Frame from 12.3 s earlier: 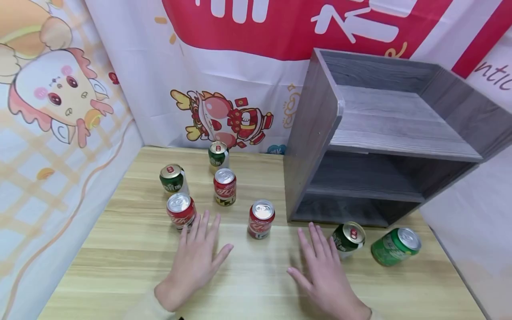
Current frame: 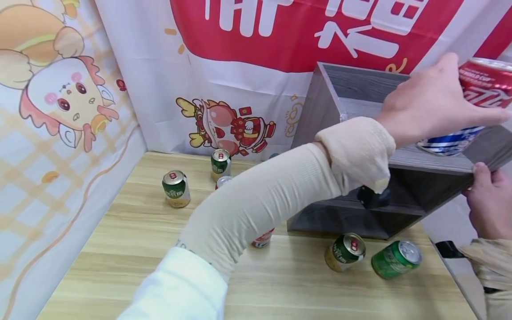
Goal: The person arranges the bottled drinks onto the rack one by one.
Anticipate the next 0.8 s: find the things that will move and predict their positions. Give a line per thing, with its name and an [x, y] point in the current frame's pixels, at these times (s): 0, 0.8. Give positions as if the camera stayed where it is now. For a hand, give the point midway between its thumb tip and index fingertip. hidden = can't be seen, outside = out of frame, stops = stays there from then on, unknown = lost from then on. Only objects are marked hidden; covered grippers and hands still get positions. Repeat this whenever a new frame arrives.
red Coca-Cola can: [472, 107] [490, 118]
left hand: [471, 96] [486, 112]

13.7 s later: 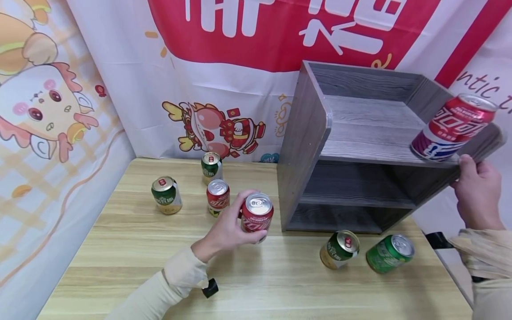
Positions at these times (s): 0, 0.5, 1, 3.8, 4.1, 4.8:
red Coca-Cola can: [257, 216] [260, 214] [267, 211] [365, 184] [380, 172] [401, 135]
left hand: [259, 212] [264, 209] [271, 208] [370, 178] [384, 164] [404, 126]

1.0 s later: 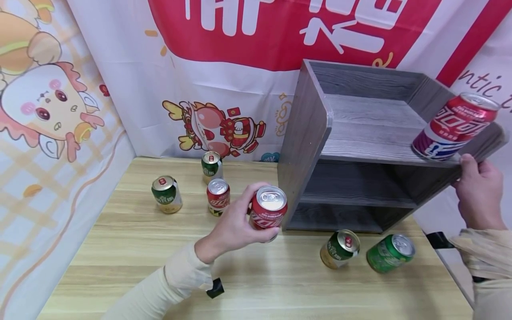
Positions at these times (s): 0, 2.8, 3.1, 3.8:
red Coca-Cola can: [267, 211] [366, 184] [381, 172] [402, 134]
left hand: [271, 207] [371, 178] [385, 164] [405, 126]

